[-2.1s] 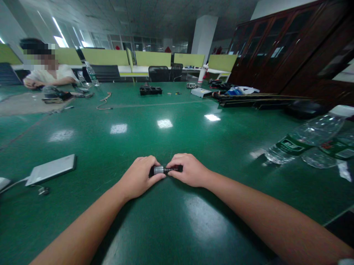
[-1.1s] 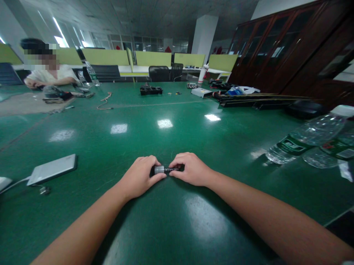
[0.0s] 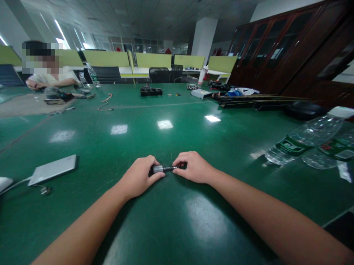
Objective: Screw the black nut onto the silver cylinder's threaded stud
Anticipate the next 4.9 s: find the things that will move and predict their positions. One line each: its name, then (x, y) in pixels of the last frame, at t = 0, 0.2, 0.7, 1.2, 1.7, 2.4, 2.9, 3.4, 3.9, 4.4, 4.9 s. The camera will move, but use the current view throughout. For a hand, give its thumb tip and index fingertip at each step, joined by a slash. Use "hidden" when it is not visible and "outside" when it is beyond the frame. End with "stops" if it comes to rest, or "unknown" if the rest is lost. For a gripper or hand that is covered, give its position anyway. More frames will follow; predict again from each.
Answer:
black nut: (182, 166) (182, 165) (187, 161) (184, 164) (176, 169) (176, 170) (177, 170) (178, 168) (179, 168) (181, 167) (182, 165)
left hand: (164, 174)/(159, 169) (164, 174)/(159, 169) (164, 173)/(159, 169) (164, 173)/(159, 169) (166, 179)/(166, 169) (166, 177)/(166, 168) unknown
right hand: (175, 171)/(173, 169) (175, 171)/(173, 169) (183, 165)/(181, 164) (179, 168)/(177, 167) (169, 174)/(165, 170) (167, 175)/(165, 172) (169, 175)/(166, 172) (170, 174)/(168, 171) (171, 173)/(168, 170) (173, 171)/(170, 169) (174, 170)/(171, 168)

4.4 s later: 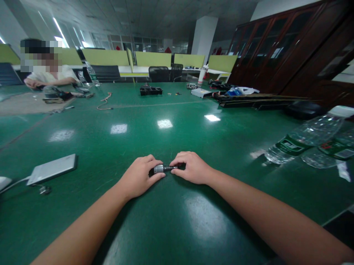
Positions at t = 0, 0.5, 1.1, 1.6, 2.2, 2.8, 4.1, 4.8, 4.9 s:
right hand: (172, 171)/(169, 168) (174, 169)/(171, 167) (178, 163)/(175, 162) (174, 168)/(170, 164) (168, 172)/(164, 169) (168, 171)/(165, 169) (171, 170)/(168, 168) (174, 169)/(171, 168) (174, 169)/(171, 167)

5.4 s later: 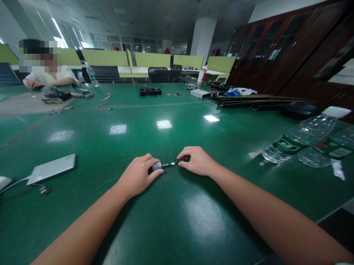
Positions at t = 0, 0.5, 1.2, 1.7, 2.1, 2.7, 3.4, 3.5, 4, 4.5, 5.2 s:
black nut: (184, 159) (183, 163) (175, 166) (176, 166) (177, 167) (179, 166) (180, 165) (180, 165) (182, 163) (183, 160) (176, 166)
right hand: (180, 163)/(177, 162) (176, 169)/(173, 166) (168, 171)/(165, 168) (168, 172)/(166, 169) (170, 172)/(167, 170) (172, 171)/(169, 170) (173, 170)/(170, 168) (174, 170)/(171, 168) (175, 168)/(173, 167) (178, 164)/(175, 162) (168, 170)/(165, 168)

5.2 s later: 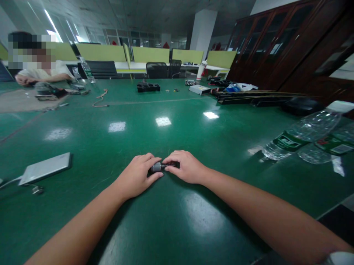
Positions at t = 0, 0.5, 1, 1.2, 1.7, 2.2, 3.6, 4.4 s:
right hand: (166, 169)/(162, 166) (165, 170)/(161, 167) (166, 170)/(163, 168) (167, 170)/(163, 168) (169, 169)/(165, 167) (170, 169)/(166, 167) (178, 163)/(175, 162) (168, 170)/(163, 165)

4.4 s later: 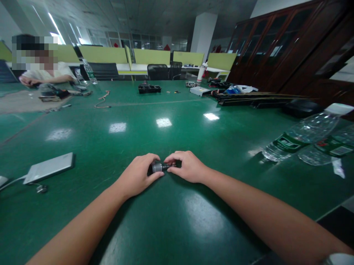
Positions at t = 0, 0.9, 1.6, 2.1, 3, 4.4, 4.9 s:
right hand: (169, 170)/(164, 165) (166, 171)/(163, 168) (167, 170)/(163, 169) (167, 171)/(164, 168) (169, 170)/(166, 168) (174, 168)/(171, 166) (179, 161)/(177, 160)

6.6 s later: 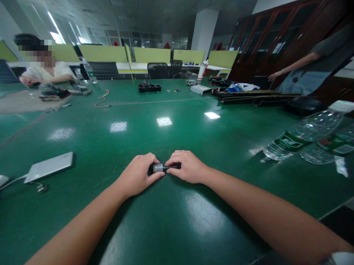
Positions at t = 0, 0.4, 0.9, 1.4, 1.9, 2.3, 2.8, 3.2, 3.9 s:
black nut: (175, 166) (176, 166) (177, 165) (178, 165) (180, 165) (180, 164) (181, 164) (181, 163) (183, 161)
right hand: (167, 171)/(165, 168) (168, 171)/(165, 169) (170, 171)/(167, 169) (171, 171)/(168, 169) (172, 171)/(169, 169) (173, 171)/(170, 169) (174, 170)/(171, 168) (175, 169)/(172, 167) (178, 167)/(174, 165)

